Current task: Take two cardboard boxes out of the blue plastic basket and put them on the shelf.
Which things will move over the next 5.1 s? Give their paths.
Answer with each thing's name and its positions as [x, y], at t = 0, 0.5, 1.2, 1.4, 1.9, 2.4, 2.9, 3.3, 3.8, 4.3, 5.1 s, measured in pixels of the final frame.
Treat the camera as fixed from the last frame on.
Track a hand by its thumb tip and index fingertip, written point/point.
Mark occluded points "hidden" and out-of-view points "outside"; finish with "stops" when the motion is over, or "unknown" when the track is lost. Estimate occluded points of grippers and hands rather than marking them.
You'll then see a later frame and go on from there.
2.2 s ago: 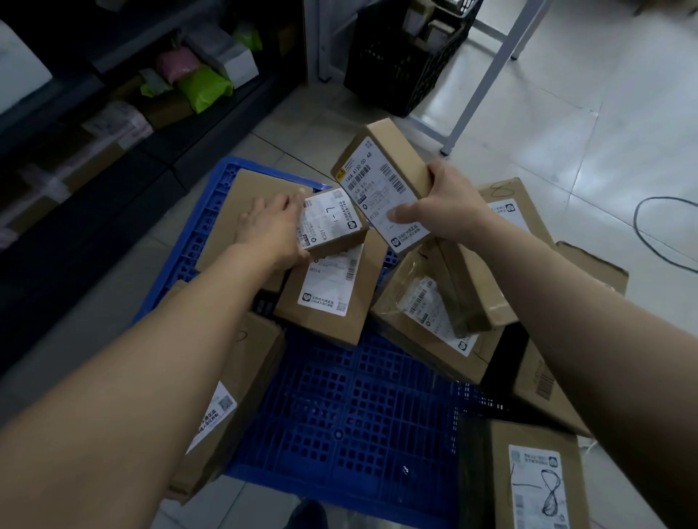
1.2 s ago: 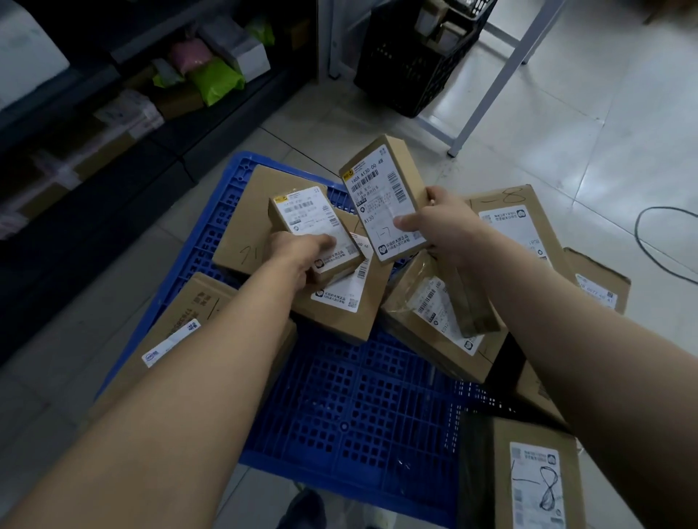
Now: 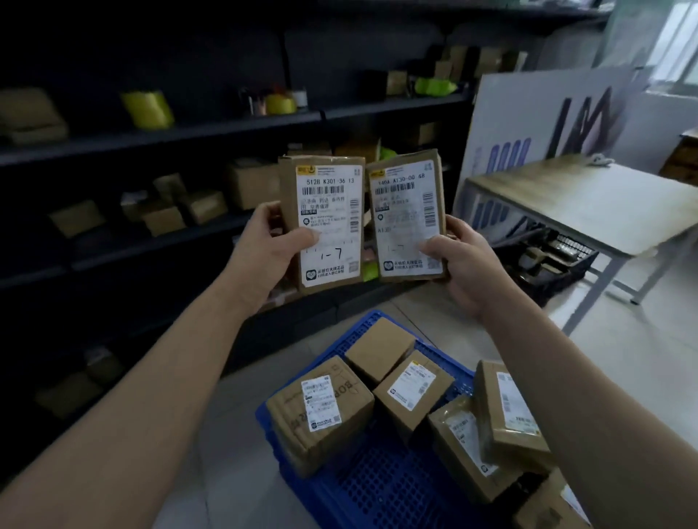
small cardboard box with bold 1-7 on its label: [325, 222] outside hidden hidden hidden hidden hidden hidden hidden hidden hidden
small cardboard box with faint 1-7 on its label: [407, 216] [114, 249] hidden hidden hidden hidden hidden hidden hidden hidden hidden
left hand: [317, 233]/[301, 206] outside unknown
right hand: [417, 248]/[423, 221] [157, 286]/[161, 233] unknown

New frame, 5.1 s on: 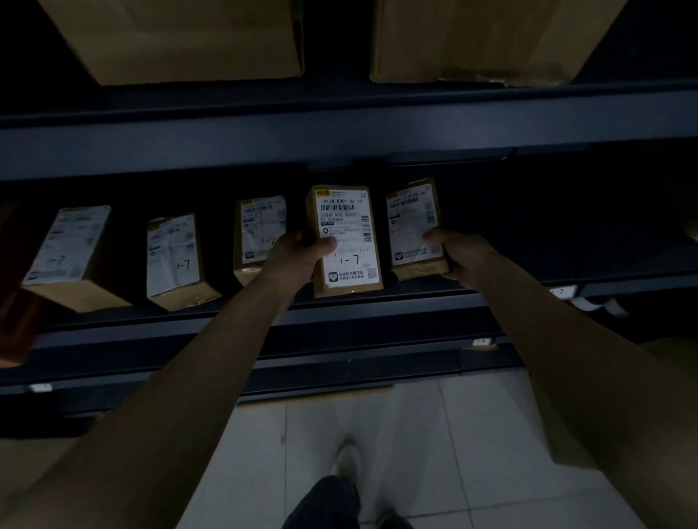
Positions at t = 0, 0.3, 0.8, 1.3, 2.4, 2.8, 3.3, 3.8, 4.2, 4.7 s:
small cardboard box with bold 1-7 on its label: [344, 240] [344, 235] [349, 226] [341, 231] hidden hidden hidden hidden hidden hidden
left hand: [335, 241]/[332, 233] [335, 234]/[332, 227] [342, 220]/[340, 216] [328, 222]/[333, 226] unknown
right hand: [423, 239]/[423, 238] [423, 230]/[425, 230] [443, 227]/[443, 222] [431, 229]/[429, 217] unknown

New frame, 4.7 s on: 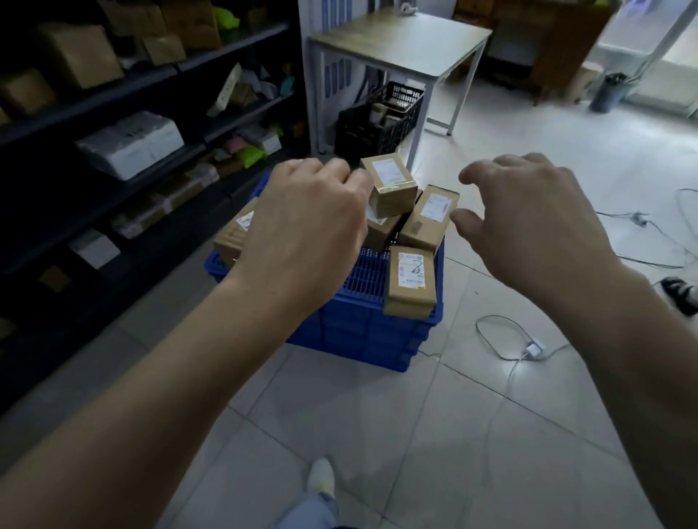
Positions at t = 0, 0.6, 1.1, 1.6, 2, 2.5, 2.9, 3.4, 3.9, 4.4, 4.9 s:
left hand: [351, 204]/[352, 188] [340, 144]/[341, 135] [411, 123]/[406, 117] [399, 121]/[395, 117] [386, 123]/[382, 119] [393, 127]/[387, 126] [378, 162]/[372, 164] [380, 178]/[374, 182] [379, 186]/[380, 192] [379, 188]/[378, 192] [374, 184]/[373, 186]
right hand: [459, 203]/[466, 175] [444, 148]/[452, 138] [479, 116]/[481, 113] [464, 116]/[464, 114] [444, 118]/[445, 116] [424, 130]/[425, 129] [399, 163]/[407, 157] [392, 179]/[395, 181] [396, 174]/[393, 186] stops

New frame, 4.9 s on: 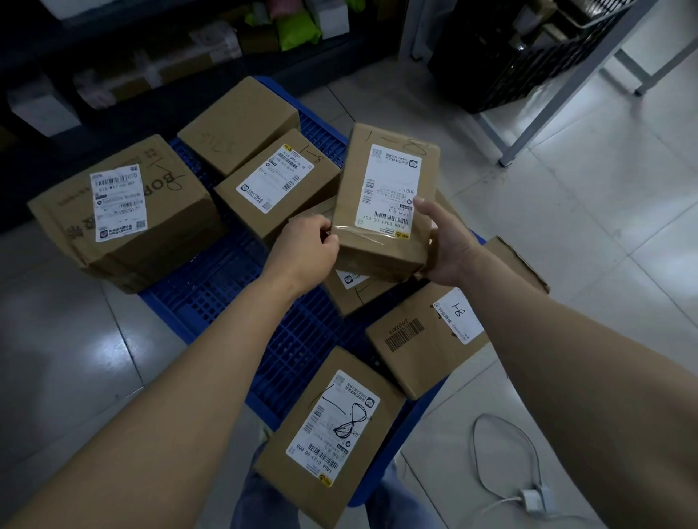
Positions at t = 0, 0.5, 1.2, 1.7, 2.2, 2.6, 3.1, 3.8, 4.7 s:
cardboard box marked 1-8 with yellow-cornered label: [386, 201] [377, 198] [384, 182] [429, 174] [446, 178] [451, 180] [449, 183] [444, 177] outside
taped cardboard box marked 1-8: [347, 267] [347, 267] [347, 267] [347, 267] [347, 267] [349, 251] [348, 251] [336, 251] hidden
left hand: [334, 228]/[339, 225] [331, 228]/[335, 224] [327, 227]/[321, 217] [328, 263]/[317, 253] [347, 262]/[340, 263] [347, 269]/[343, 269] [340, 265]/[338, 269] [320, 257]/[327, 264] unknown
right hand: [404, 204]/[399, 226] [394, 207]/[389, 220] [402, 193]/[414, 197] [448, 193]/[452, 196] [468, 202]/[455, 204] [476, 205]/[459, 202] [474, 205]/[455, 198] [470, 201]/[454, 196] unknown

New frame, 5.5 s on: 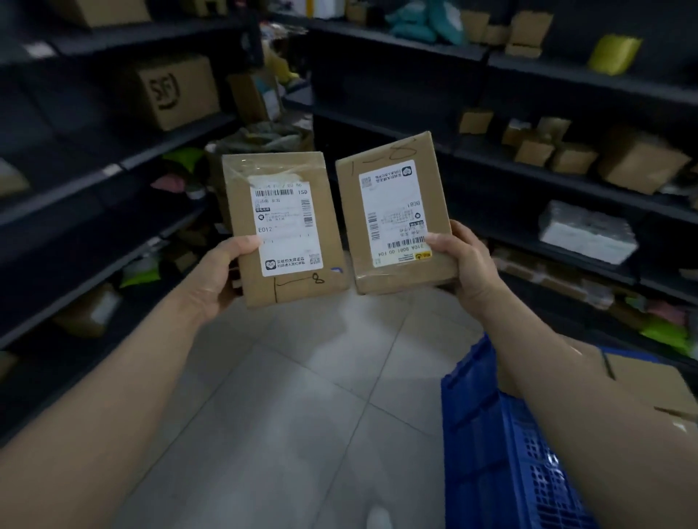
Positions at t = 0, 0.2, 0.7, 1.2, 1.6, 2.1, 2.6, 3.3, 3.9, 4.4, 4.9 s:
cardboard box marked 1-8 with yellow-cornered label: [395, 214] [327, 193] [224, 169] [1, 219] outside outside outside outside outside outside outside
taped cardboard box marked 1-8: [285, 227] [219, 220] [106, 228] outside outside outside outside outside outside outside outside
left hand: [263, 239]/[270, 235] [196, 234]/[205, 229] [80, 252]/[94, 248] outside outside outside outside outside outside outside outside
right hand: [425, 239]/[429, 221] [357, 217]/[364, 198] [259, 183]/[260, 171] [61, 223]/[82, 201] outside outside outside outside outside outside outside

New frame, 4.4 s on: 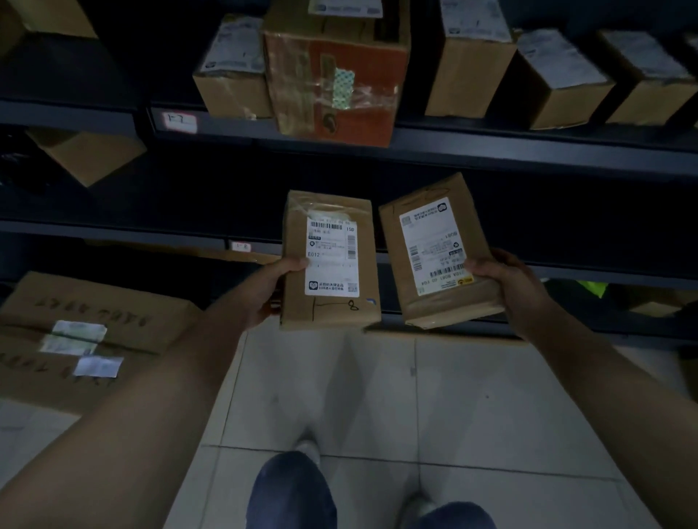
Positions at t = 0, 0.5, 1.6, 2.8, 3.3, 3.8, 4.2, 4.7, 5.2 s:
cardboard box marked 1-8 with yellow-cornered label: [440, 251] [420, 217] [387, 208] [392, 211] [400, 214] [401, 212] [409, 215] stops
taped cardboard box marked 1-8: [329, 260] [320, 220] [310, 203] [314, 216] [314, 216] [314, 216] [314, 216] hidden hidden
left hand: [310, 263]/[312, 270] [303, 213]/[308, 218] [297, 185]/[301, 193] [322, 200]/[324, 193] [350, 224]/[353, 210] [369, 247]/[371, 234] [414, 245]/[419, 234] [623, 126]/[623, 113] unknown
right hand: [465, 262]/[475, 247] [438, 227]/[435, 219] [403, 207]/[397, 207] [408, 201]/[403, 207] [417, 201]/[413, 211] [429, 202]/[438, 208] [432, 234]/[442, 217] [651, 158]/[662, 140] unknown

